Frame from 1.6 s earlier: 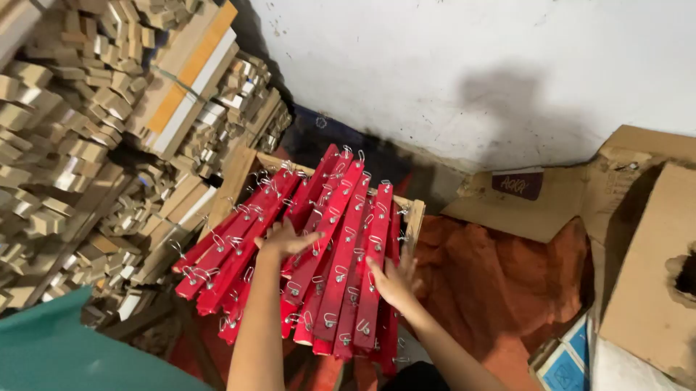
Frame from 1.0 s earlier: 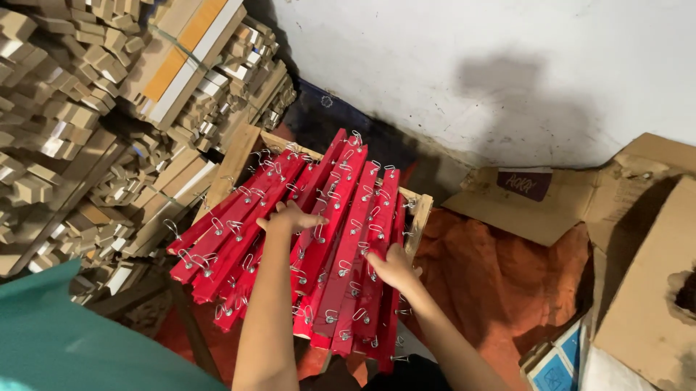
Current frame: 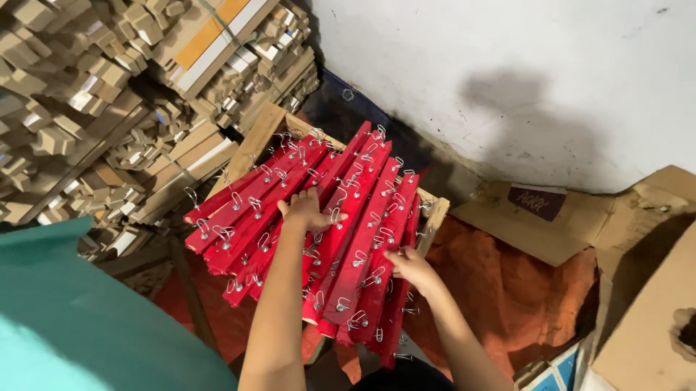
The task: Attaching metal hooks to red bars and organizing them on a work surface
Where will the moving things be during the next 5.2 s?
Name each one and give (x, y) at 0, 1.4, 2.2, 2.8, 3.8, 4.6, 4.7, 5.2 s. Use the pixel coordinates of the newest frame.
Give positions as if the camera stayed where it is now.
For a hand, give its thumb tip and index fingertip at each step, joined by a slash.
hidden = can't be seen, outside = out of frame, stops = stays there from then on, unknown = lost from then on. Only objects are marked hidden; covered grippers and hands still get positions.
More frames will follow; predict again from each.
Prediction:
bundle of red bars with hooks: (357, 234) (364, 238) (366, 241) (367, 242) (354, 244) (299, 233) (275, 228) outside
left hand: (336, 217)/(313, 193) (359, 228)/(324, 188) (360, 225)/(327, 207) (364, 232)/(323, 197) (345, 233)/(309, 212) (248, 357)/(215, 289) outside/(163, 338) outside
right hand: (384, 250)/(393, 253) (360, 244)/(383, 242) (363, 237)/(383, 232) (358, 244)/(377, 230) (348, 252)/(351, 228) (269, 342)/(280, 291) (236, 369)/(247, 314) outside

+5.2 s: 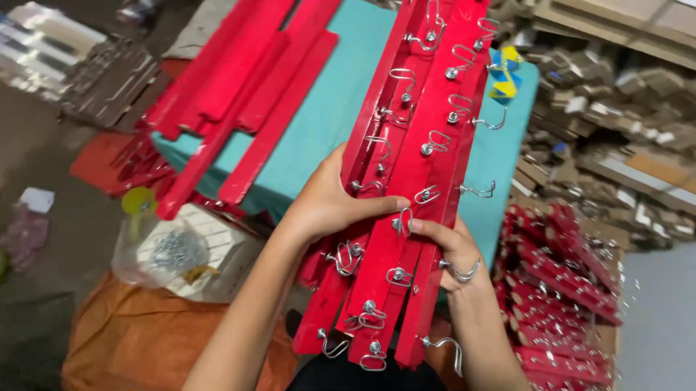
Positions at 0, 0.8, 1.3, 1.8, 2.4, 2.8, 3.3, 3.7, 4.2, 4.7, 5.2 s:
bundle of red bars with hooks: (408, 179) outside (0, 154) (137, 113) (208, 118) (203, 133) stops
dark red bar: (223, 125) (223, 125) (223, 125) (223, 125) (223, 125) (223, 125) (223, 125) (223, 125) (223, 125) (223, 125) (243, 109)
left hand: (415, 205)/(391, 155) outside (0, 163)/outside (138, 130)/(132, 115) (212, 136)/(204, 123) (217, 155)/(223, 147) (147, 204)/(158, 206) (120, 213)/(129, 207) (108, 272)/(118, 270) (205, 280)/(210, 278) (181, 185)/(193, 181)
right hand: (402, 227)/(412, 198) outside/(5, 259) (84, 202)/(95, 187) (178, 144)/(183, 145) (219, 137)/(224, 140) (223, 142)/(242, 149) (232, 158)/(238, 150) (187, 156)/(183, 155) (140, 196)/(139, 201) (167, 268)/(163, 267) (267, 159)/(267, 137)

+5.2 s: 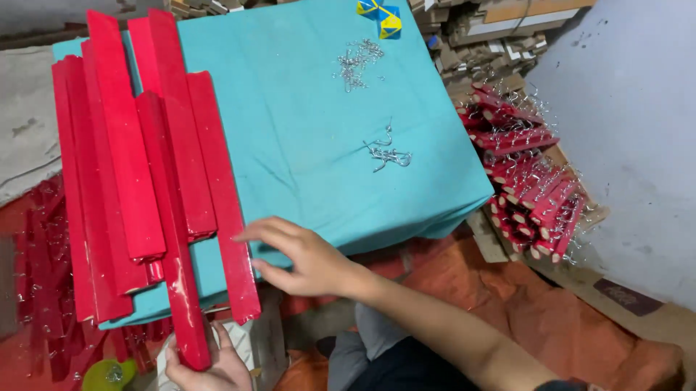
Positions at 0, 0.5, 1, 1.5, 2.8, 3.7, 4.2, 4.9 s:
dark red bar: (172, 228) (160, 189) (162, 181) (175, 178) (151, 154) stops
glossy red bar: (223, 195) (224, 196) (231, 191) (232, 169) (205, 197) stops
clear plastic bag of hooks: outside outside outside outside outside (259, 366) (242, 377) outside
handful of metal hooks: hidden hidden hidden hidden hidden hidden (197, 383) outside
left hand: (169, 350)/(176, 334) (161, 312)/(163, 320) (192, 334)/(162, 329) (180, 273)/(147, 295) outside (223, 375)/(224, 387) outside outside
right hand: (256, 261)/(236, 241) (177, 248)/(153, 185) (160, 117)/(143, 88) (124, 45)/(137, 44) outside (221, 382)/(224, 346) (229, 374)/(226, 356) outside/(214, 379)

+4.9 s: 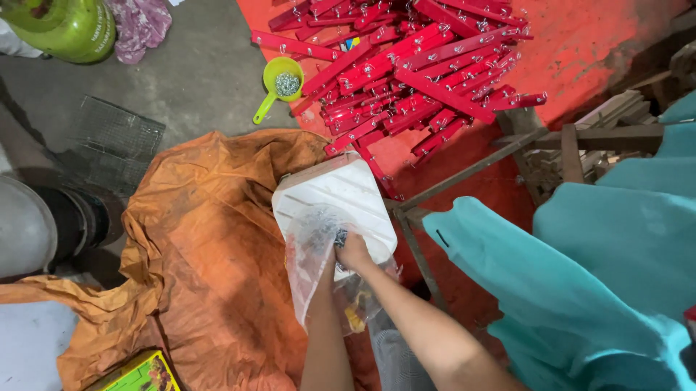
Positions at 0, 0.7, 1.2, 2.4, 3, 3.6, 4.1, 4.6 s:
clear plastic bag of hooks: (324, 261) (324, 267) (334, 249) stops
handful of metal hooks: (335, 236) (332, 244) (339, 261) (387, 276) outside outside outside outside
left hand: (319, 234)/(303, 244) (334, 254)/(332, 258) (347, 289)/(343, 284) outside/(446, 379) unknown
right hand: (330, 244)/(338, 241) (335, 260)/(344, 237) (350, 296)/(359, 258) outside/(502, 340) unknown

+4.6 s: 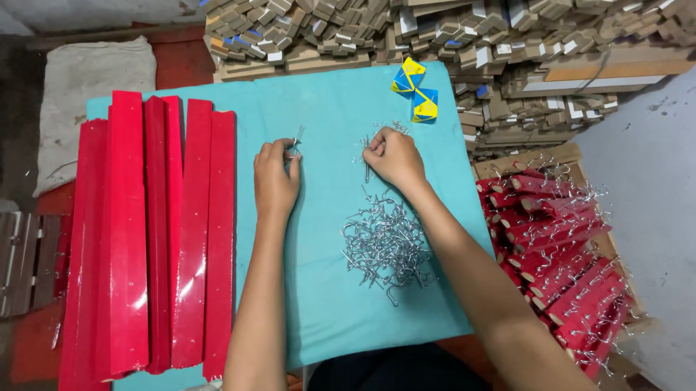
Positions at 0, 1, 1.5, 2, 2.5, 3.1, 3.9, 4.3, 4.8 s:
glossy red bar: (220, 241) (220, 241) (220, 241) (220, 241) (220, 241) (215, 238) (226, 235) (225, 239) (282, 220)
handful of metal hooks: (385, 243) (401, 245) (405, 247) (402, 242) (406, 245) (413, 250) stops
thin metal tool: (368, 165) (447, 142) stops
left hand: (295, 157)/(292, 143) (399, 250)/(379, 214) (403, 243)/(395, 211) (396, 259)/(392, 223) (361, 273)/(356, 243) (211, 292)/(200, 267) (246, 312)/(243, 273) (232, 317)/(252, 293) (245, 310)/(245, 280)
right hand: (366, 153)/(374, 152) (442, 153)/(439, 141) (415, 239)/(412, 216) (409, 253)/(412, 218) (417, 255)/(406, 238) (294, 271)/(282, 248) (227, 261)/(237, 245) (219, 248)/(237, 226) (266, 215)/(278, 170)

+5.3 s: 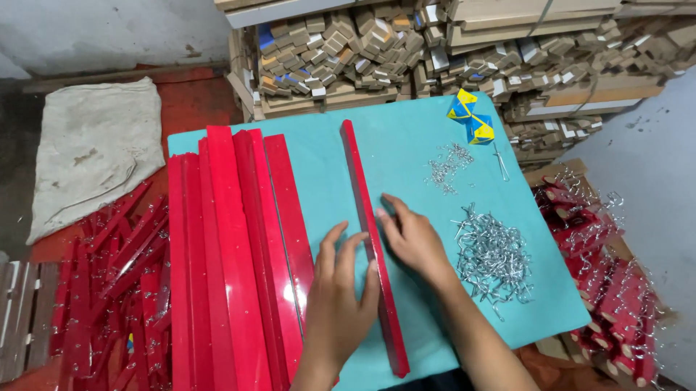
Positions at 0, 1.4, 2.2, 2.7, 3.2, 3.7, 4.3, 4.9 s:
glossy red bar: (373, 244) (372, 223) stops
left hand: (373, 264)/(367, 238) (379, 195)/(358, 144) (379, 192)/(357, 141) (377, 192)/(356, 141) (376, 193)/(356, 140) (376, 194)/(356, 143) (376, 195)/(350, 141) (375, 195)/(349, 139)
right hand: (380, 213)/(382, 196) (369, 154)/(366, 139) (362, 151)/(363, 150) (362, 150)/(365, 150) (359, 155)/(367, 157) (364, 159)/(361, 142) (356, 156)/(361, 157) (361, 157)/(364, 156)

